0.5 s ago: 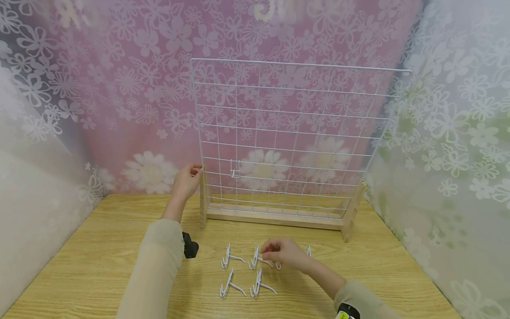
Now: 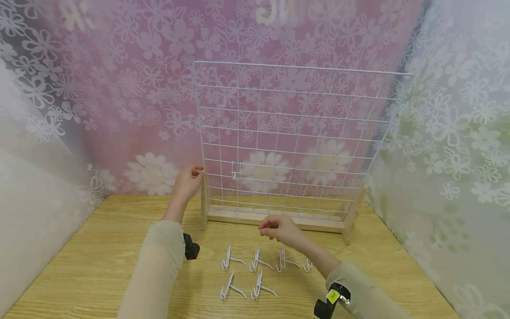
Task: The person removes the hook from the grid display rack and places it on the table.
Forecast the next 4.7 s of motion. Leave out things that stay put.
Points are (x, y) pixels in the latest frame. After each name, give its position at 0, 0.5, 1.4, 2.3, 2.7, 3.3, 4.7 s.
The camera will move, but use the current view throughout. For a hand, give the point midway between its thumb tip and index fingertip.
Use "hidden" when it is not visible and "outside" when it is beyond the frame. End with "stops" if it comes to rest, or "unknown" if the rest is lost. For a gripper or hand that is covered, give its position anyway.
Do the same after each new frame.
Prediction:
right hand: (265, 231) (261, 220) (252, 183) (240, 170) (238, 171) (237, 173) (245, 184)

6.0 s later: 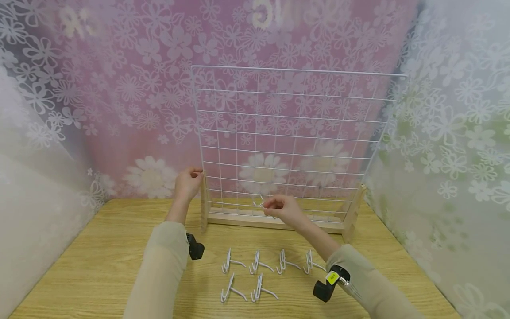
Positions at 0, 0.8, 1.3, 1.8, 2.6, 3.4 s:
white metal display hook: (260, 203) (274, 227) (280, 244) (284, 256) (286, 283) (285, 286)
right hand: (269, 209) (285, 232) (292, 246) (297, 257) (298, 280) (296, 286)

